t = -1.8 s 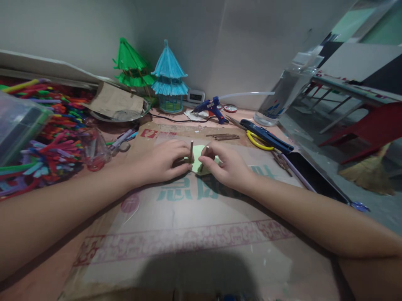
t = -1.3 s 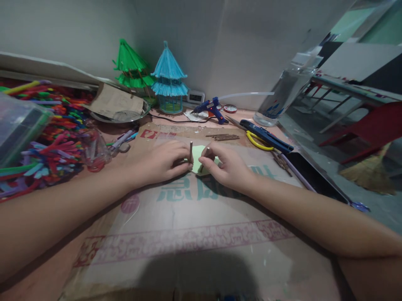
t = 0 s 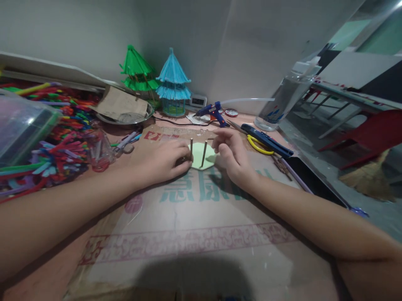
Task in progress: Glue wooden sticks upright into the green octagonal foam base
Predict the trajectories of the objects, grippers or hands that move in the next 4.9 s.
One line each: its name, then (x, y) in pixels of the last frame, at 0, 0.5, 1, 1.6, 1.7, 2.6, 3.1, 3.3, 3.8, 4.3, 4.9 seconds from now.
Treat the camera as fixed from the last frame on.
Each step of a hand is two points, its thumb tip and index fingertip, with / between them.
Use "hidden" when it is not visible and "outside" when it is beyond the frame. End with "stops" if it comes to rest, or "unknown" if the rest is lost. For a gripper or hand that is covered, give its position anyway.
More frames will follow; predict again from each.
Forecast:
brown wooden stick: (204, 155) (203, 150) (203, 151) (204, 151) (204, 151) (203, 152) (204, 153) (202, 152) (200, 158) (195, 156) (194, 158)
right hand: (220, 145)/(215, 134) (215, 139)/(208, 142) (201, 153)/(199, 149) (203, 152)/(204, 156) (203, 152)/(204, 156) (204, 153)/(202, 140) (207, 154)/(202, 134) (211, 147)/(207, 130) (207, 145)/(202, 138) (205, 146)/(200, 141) (204, 146)/(200, 141)

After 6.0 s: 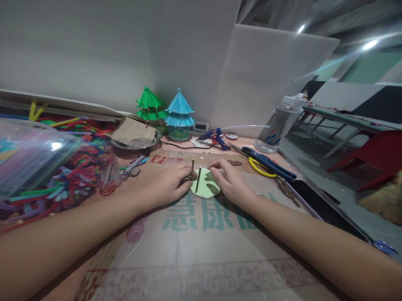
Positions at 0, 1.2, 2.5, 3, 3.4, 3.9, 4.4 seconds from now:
right hand: (211, 168)/(209, 170) (198, 191)/(202, 193) (206, 188)/(202, 162) (205, 185)/(202, 161) (207, 183)/(203, 161) (208, 181)/(202, 161) (207, 179)/(202, 161)

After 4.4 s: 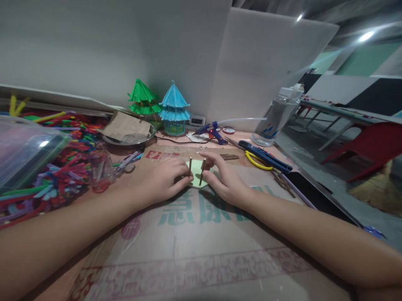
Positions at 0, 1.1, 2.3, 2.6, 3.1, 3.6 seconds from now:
right hand: (203, 173)/(198, 155) (199, 177)/(206, 182) (203, 178)/(197, 160) (206, 175)/(200, 162) (207, 176)/(202, 165) (205, 177)/(200, 158)

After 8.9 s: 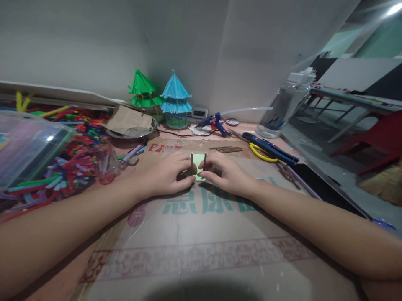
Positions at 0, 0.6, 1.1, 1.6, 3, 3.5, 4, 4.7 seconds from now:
right hand: (200, 173)/(202, 171) (201, 172)/(203, 174) (205, 169)/(201, 156) (211, 166)/(199, 150) (199, 174)/(204, 174) (202, 172)/(206, 174) (216, 152)/(211, 150) (213, 145)/(213, 147)

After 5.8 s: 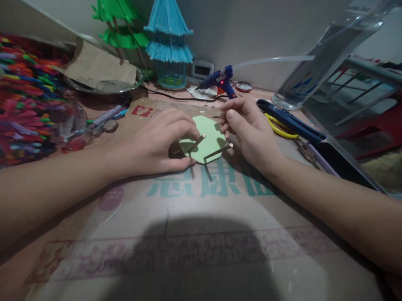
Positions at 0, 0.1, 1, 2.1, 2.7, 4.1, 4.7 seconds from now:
brown wooden stick: (218, 151) (218, 151) (217, 148) (219, 144) (202, 138) stops
left hand: (194, 156)/(196, 143) (193, 156)/(196, 142) (194, 157)/(197, 144) (195, 156)/(201, 136) (190, 151)/(199, 129) (191, 144)/(209, 96) (193, 139)/(191, 136)
right hand: (224, 106)/(222, 112) (224, 106)/(222, 111) (221, 110)/(219, 113) (217, 120)/(217, 120) (215, 128)/(212, 128) (211, 143)/(206, 139) (196, 153)/(199, 155)

